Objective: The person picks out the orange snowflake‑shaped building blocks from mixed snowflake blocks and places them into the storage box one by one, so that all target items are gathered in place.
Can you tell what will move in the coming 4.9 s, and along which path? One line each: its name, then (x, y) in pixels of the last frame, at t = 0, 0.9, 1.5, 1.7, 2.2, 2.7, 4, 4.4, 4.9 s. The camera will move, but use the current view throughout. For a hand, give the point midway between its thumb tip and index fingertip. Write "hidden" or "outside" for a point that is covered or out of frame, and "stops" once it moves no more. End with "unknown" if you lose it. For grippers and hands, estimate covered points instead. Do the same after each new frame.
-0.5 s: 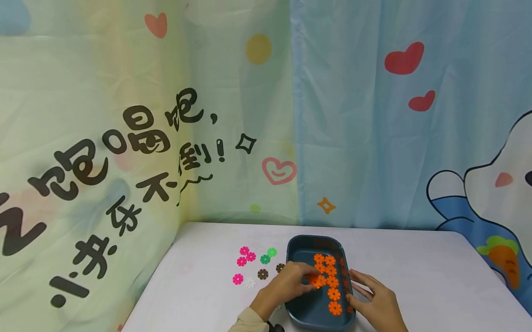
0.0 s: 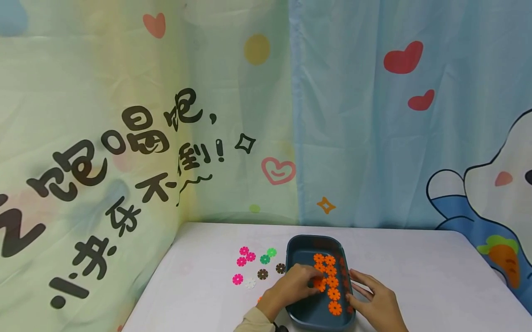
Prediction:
left hand: (327, 280) (330, 289) (330, 289) (330, 289) (327, 276) (296, 269) (273, 299) (274, 299) (273, 294)

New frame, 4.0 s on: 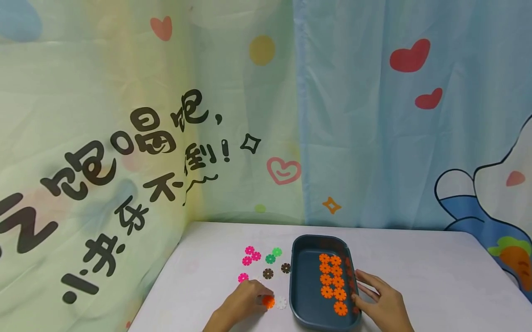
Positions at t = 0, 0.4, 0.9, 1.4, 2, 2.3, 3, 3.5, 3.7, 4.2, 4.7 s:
orange snowflake block: (269, 302) (269, 302) (269, 296) (279, 282) (303, 283) (314, 289) (324, 299) (326, 304) stops
left hand: (278, 299) (279, 299) (278, 294) (287, 278) (308, 278) (320, 285) (331, 297) (332, 302) stops

